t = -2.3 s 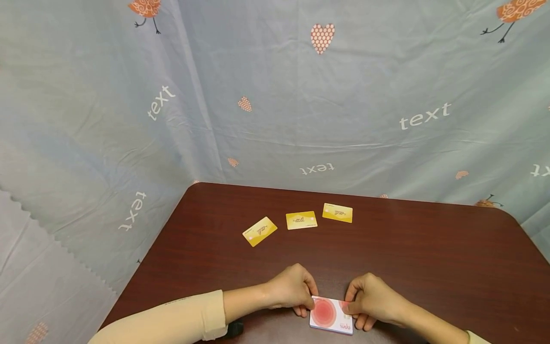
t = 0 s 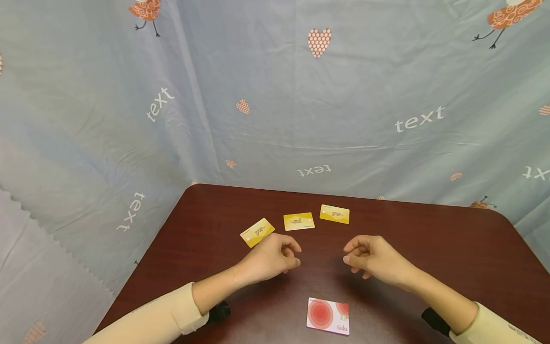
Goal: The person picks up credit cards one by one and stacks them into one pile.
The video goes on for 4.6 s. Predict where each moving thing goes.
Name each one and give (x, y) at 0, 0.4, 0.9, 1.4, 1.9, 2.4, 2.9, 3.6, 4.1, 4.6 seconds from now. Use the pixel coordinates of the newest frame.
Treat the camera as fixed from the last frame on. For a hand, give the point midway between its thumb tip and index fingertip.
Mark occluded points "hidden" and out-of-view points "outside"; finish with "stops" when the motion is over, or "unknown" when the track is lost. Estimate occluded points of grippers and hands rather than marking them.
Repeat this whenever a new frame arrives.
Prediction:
left hand: (288, 258) (280, 234) (273, 218) (271, 210) (274, 212) (278, 217) stops
right hand: (331, 255) (323, 237) (313, 221) (308, 214) (302, 213) (300, 216) stops

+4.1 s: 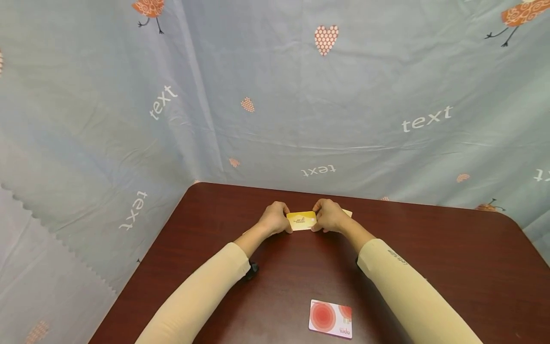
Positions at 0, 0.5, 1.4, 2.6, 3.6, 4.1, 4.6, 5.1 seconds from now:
yellow credit card: (302, 221) (300, 221) (302, 222) (314, 233) (322, 253) (324, 263) (327, 273) (331, 287)
left hand: (280, 223) (279, 221) (279, 220) (289, 228) (296, 247) (298, 255) (301, 265) (305, 277)
right hand: (301, 220) (300, 219) (301, 216) (314, 228) (323, 247) (326, 257) (328, 268) (332, 282)

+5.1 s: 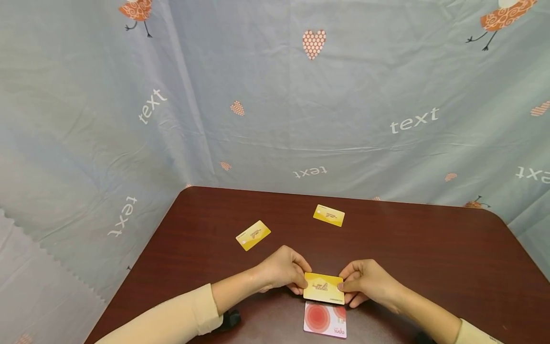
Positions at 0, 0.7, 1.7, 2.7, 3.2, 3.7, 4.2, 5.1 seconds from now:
yellow credit card: (324, 288) (327, 308) (326, 319) stops
left hand: (299, 279) (301, 296) (298, 307) (298, 305) (298, 298) (300, 261) (301, 229) (302, 198)
right hand: (325, 282) (329, 301) (328, 310) (327, 310) (329, 302) (338, 273) (345, 247) (338, 216)

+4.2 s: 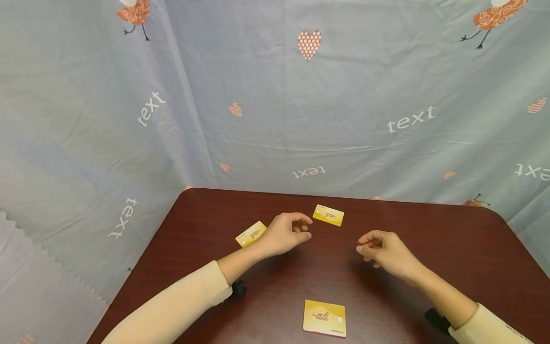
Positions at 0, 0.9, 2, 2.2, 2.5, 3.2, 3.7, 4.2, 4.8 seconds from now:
left hand: (300, 229) (301, 198) (304, 206) (305, 206) (306, 208) stops
right hand: (344, 246) (337, 215) (329, 213) (328, 214) (327, 216) (328, 217) (328, 215) stops

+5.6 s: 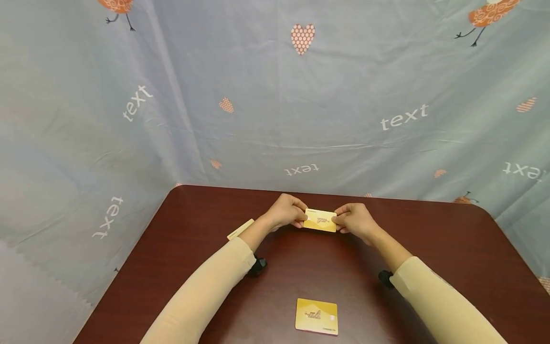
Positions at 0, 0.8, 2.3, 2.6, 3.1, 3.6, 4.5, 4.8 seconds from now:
yellow credit card: (320, 220) (318, 232) (317, 265) (317, 271) (318, 282) (318, 293) (318, 313) (317, 315)
left hand: (296, 213) (293, 226) (291, 257) (291, 263) (291, 272) (291, 281) (290, 301) (290, 303)
right hand: (321, 215) (319, 227) (318, 258) (319, 265) (319, 275) (319, 286) (319, 304) (319, 306)

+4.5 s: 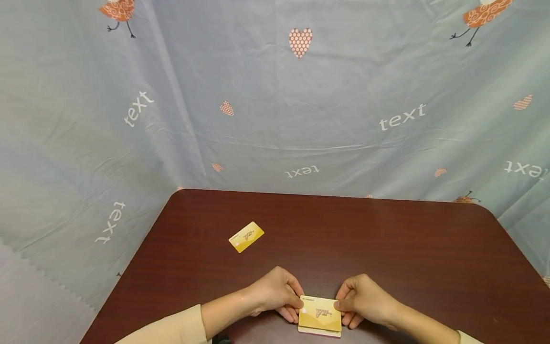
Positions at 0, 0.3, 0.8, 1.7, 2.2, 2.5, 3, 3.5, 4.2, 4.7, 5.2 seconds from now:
left hand: (292, 302) (293, 304) (292, 306) (291, 307) (291, 307) (292, 306) (287, 293) (275, 275) (248, 255) (232, 246) (225, 241)
right hand: (322, 304) (322, 306) (321, 308) (321, 308) (321, 309) (322, 308) (321, 297) (308, 269) (290, 244) (280, 234) (271, 231)

